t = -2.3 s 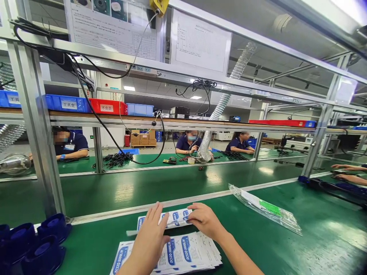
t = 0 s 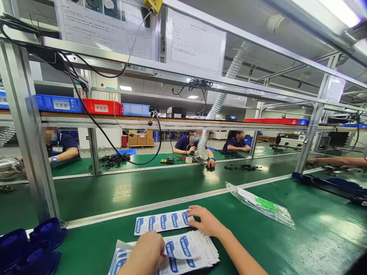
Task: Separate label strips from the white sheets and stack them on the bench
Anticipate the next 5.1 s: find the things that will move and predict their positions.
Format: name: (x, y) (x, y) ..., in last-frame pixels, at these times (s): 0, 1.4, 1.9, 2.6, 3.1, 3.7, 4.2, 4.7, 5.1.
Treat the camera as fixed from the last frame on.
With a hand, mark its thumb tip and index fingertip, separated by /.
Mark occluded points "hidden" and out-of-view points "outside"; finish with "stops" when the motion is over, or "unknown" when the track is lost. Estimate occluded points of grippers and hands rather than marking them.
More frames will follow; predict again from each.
blue and white label strip: (163, 242) (166, 219) (165, 221) hidden hidden hidden hidden hidden hidden
blue and white label strip: hidden hidden (167, 243) (167, 219) (165, 221) hidden hidden hidden hidden
blue and white label strip: hidden hidden hidden hidden (162, 237) (167, 218) (164, 222) hidden hidden
blue and white label strip: hidden hidden hidden hidden hidden hidden (170, 244) (164, 221) hidden
blue and white label strip: hidden hidden hidden hidden hidden hidden hidden (170, 246) (167, 221)
left hand: (162, 265)/(162, 262) (167, 255)/(167, 225) (163, 252)/(163, 256) (162, 243)/(166, 217) (162, 237)/(163, 244) (161, 240)/(168, 219) (165, 258)/(164, 259) (161, 264)/(166, 261) (159, 233)/(164, 224)
right hand: (189, 222)/(186, 217) (189, 218)/(187, 223) (190, 221)/(186, 213) (190, 217)/(190, 223) (190, 213)/(185, 213) (189, 217)/(187, 222) (189, 225)/(186, 218) (190, 219)/(189, 223) (188, 218)/(186, 222)

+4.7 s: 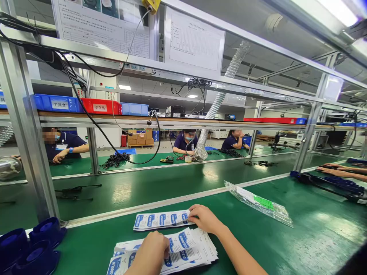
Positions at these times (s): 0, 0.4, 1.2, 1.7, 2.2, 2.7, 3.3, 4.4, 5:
blue and white label strip: (169, 244) (166, 220) (166, 219) (165, 219) hidden hidden hidden hidden hidden
blue and white label strip: hidden hidden hidden (162, 236) (166, 219) (165, 219) hidden hidden hidden
blue and white label strip: hidden hidden hidden hidden hidden (162, 242) (171, 211) (185, 193) (180, 193)
large blue and white label strip: hidden hidden hidden hidden hidden hidden (167, 249) (141, 211) (137, 215)
left hand: (160, 262)/(165, 259) (158, 232)/(163, 223) outside/(169, 227) (160, 235)/(164, 241) (172, 252)/(171, 238) (164, 245)/(164, 251) (156, 265)/(165, 267) (141, 209)/(141, 219) (141, 207)/(139, 215)
right hand: (189, 218)/(188, 222) (187, 216)/(185, 220) (189, 211)/(189, 215) (187, 216)/(183, 209) (190, 216)/(190, 222) (187, 217)/(184, 213) (189, 215)/(191, 221) (198, 200)/(194, 202) (193, 203)/(189, 205)

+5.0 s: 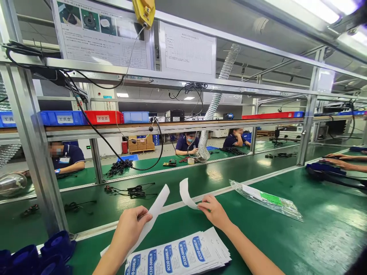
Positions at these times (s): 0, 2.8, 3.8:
large blue and white label strip: (146, 222) (171, 247) (177, 235)
left hand: (150, 214)/(148, 222) outside/(182, 255) (160, 227)/(153, 235)
right hand: (200, 205)/(197, 208) (185, 242)/(185, 238) (193, 217)/(202, 226)

